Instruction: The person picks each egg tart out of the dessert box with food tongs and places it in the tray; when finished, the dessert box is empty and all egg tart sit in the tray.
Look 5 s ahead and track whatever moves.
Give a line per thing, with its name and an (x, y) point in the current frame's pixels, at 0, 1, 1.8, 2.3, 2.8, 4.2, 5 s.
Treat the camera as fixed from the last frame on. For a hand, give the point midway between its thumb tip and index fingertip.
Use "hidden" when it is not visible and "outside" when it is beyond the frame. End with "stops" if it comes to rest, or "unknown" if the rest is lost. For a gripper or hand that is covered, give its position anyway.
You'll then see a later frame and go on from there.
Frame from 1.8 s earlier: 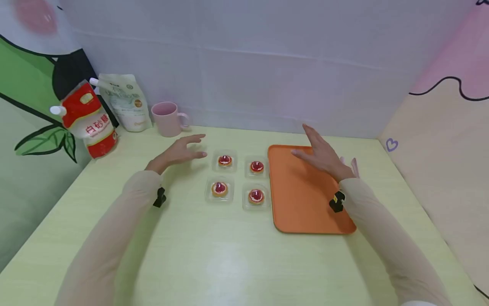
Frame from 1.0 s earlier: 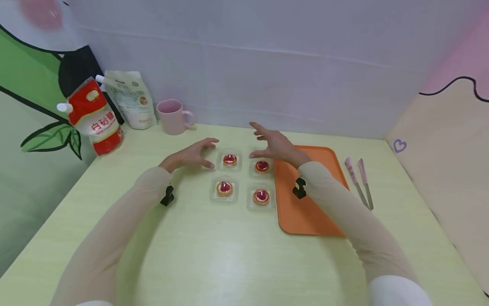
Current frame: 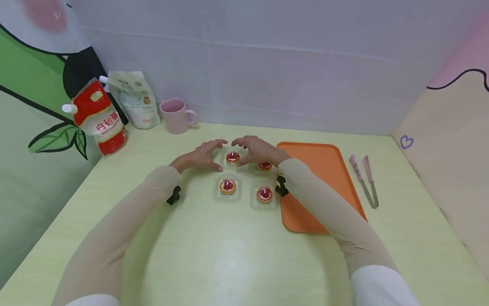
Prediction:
clear plastic dome lid: (233, 157) (232, 157) (231, 156) (232, 155) (232, 155) (234, 151) (241, 143)
right hand: (227, 155) (225, 157) (224, 156) (224, 155) (224, 155) (223, 153) (234, 145)

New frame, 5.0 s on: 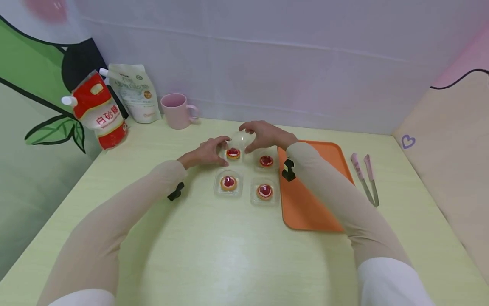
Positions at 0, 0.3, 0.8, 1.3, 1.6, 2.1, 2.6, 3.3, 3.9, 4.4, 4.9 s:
clear plastic dome lid: (242, 140) (246, 139) (245, 136) (242, 127) (238, 122) (237, 124) (229, 124) (227, 129) (228, 132) stops
left hand: (223, 151) (224, 152) (224, 151) (220, 133) (220, 117) (225, 117) (216, 111) (212, 124) (213, 129) (211, 128) (208, 125)
right hand: (235, 141) (238, 140) (239, 135) (241, 116) (239, 113) (239, 114) (231, 112) (229, 125) (228, 131) (227, 130) (239, 121)

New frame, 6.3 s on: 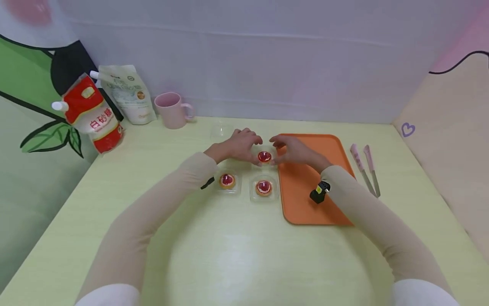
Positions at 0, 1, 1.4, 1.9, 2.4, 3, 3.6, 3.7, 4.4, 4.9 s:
clear plastic dome lid: (264, 156) (263, 155) (263, 155) (263, 154) (263, 153) (263, 152) (263, 151) (264, 150) (276, 144) (273, 135)
left hand: (255, 155) (254, 156) (253, 156) (254, 155) (253, 154) (253, 154) (254, 154) (254, 153) (253, 153) (254, 142)
right hand: (264, 152) (260, 156) (260, 156) (260, 156) (261, 155) (259, 152) (260, 149) (261, 149) (274, 144) (269, 135)

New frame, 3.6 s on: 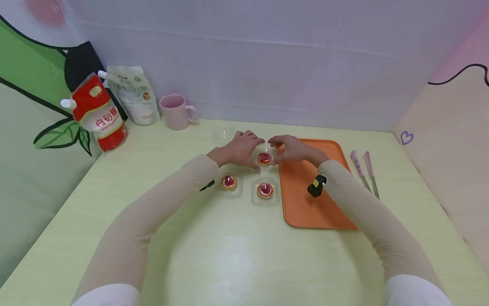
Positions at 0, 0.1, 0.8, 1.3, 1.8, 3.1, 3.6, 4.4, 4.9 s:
clear plastic dome lid: (266, 154) (267, 153) (279, 147) (276, 138) (270, 121) (266, 134) stops
left hand: (256, 157) (256, 156) (256, 156) (256, 145) (261, 111) (252, 130) (253, 128) (220, 144) (215, 170)
right hand: (262, 152) (263, 152) (276, 148) (272, 138) (272, 113) (267, 130) (270, 128) (246, 139) (224, 174)

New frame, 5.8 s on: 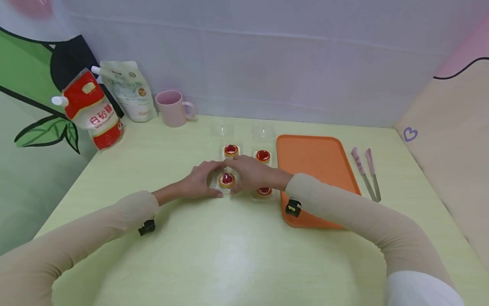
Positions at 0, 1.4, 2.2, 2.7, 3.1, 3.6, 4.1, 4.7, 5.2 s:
clear plastic dome lid: (227, 178) (224, 173) (232, 159) (225, 148) (222, 142) (211, 134) (199, 135) (198, 147) (198, 148)
left hand: (218, 179) (218, 177) (217, 174) (211, 138) (209, 129) (195, 121) (185, 130) (184, 141) (185, 143)
right hand: (219, 180) (218, 174) (226, 160) (221, 140) (218, 129) (212, 128) (203, 131) (200, 140) (199, 142)

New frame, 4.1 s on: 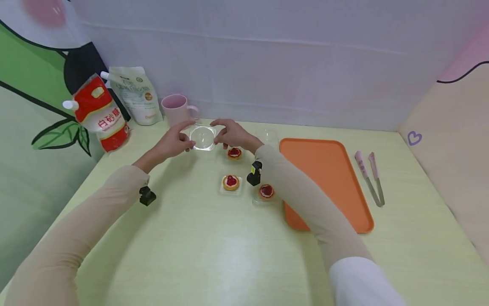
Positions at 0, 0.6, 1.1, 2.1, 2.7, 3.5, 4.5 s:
clear plastic dome lid: (202, 138) (202, 149) stops
left hand: (189, 132) (188, 143) (190, 145) (179, 134) (215, 142) (256, 187) (257, 190)
right hand: (206, 133) (204, 143) (203, 145) (214, 130) (250, 142) (263, 178) (263, 190)

